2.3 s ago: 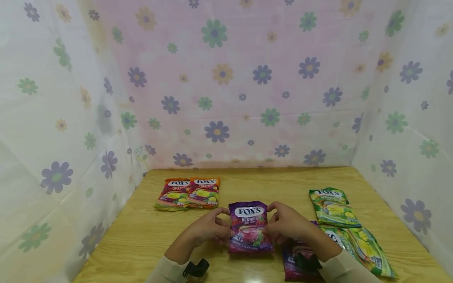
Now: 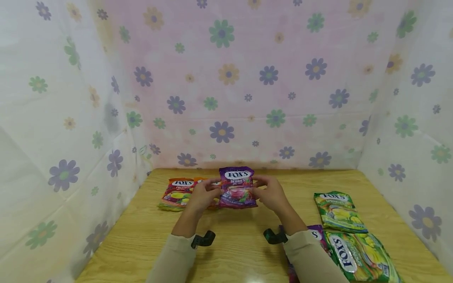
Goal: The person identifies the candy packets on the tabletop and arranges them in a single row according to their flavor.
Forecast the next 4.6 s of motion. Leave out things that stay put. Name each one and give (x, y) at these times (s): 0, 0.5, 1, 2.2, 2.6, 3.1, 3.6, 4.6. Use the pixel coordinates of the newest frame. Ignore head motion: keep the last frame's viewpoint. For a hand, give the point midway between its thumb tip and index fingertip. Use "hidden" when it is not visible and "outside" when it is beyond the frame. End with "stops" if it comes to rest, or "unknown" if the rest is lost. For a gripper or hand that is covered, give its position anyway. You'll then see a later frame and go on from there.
left hand: (218, 183) (219, 186) (219, 188) (220, 193) (220, 194) (221, 194) (220, 193) (233, 201)
right hand: (245, 183) (245, 185) (245, 189) (246, 193) (245, 193) (246, 194) (247, 195) (257, 192)

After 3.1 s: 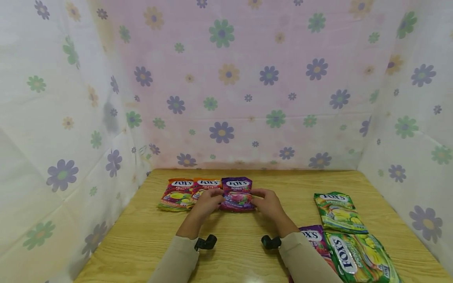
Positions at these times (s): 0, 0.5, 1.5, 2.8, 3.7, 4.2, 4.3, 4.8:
left hand: (221, 194) (220, 194) (233, 201) (264, 238) (275, 247) (278, 247) (278, 247) (276, 250)
right hand: (246, 195) (247, 195) (257, 192) (316, 227) (317, 233) (313, 234) stops

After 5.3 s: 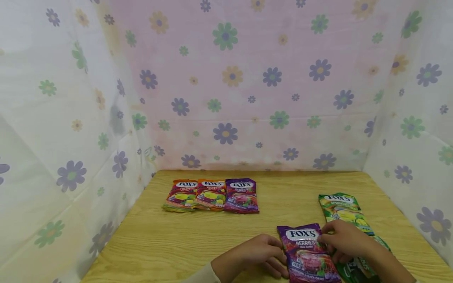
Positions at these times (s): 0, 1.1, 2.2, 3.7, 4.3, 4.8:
purple Fox's Berries candy packet: (307, 252) (302, 238) (290, 206) (279, 185) (275, 189) (274, 193)
left hand: (282, 254) (277, 237) (269, 206) (259, 187) (256, 192) (255, 195)
right hand: (313, 237) (308, 222) (299, 197) (290, 180) (287, 187) (285, 191)

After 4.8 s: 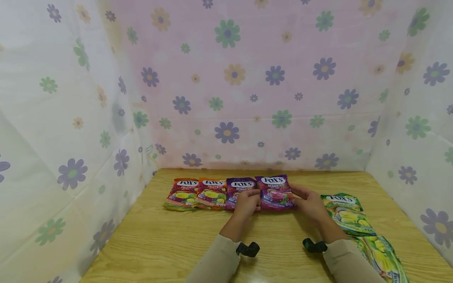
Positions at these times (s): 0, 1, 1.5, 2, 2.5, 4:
left hand: (256, 194) (255, 196) (255, 193) (258, 195) (260, 203) (288, 202)
right hand: (286, 191) (285, 195) (284, 197) (284, 198) (283, 198) (316, 191)

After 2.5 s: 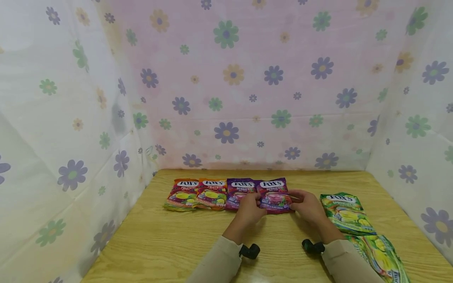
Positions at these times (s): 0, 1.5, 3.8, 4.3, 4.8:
green Fox's candy packet: (347, 215) (347, 215) (344, 211) (343, 207) (339, 201)
left hand: (260, 203) (288, 202) (317, 204) (319, 203) (316, 198)
right hand: (283, 198) (316, 191) (355, 208) (353, 204) (349, 197)

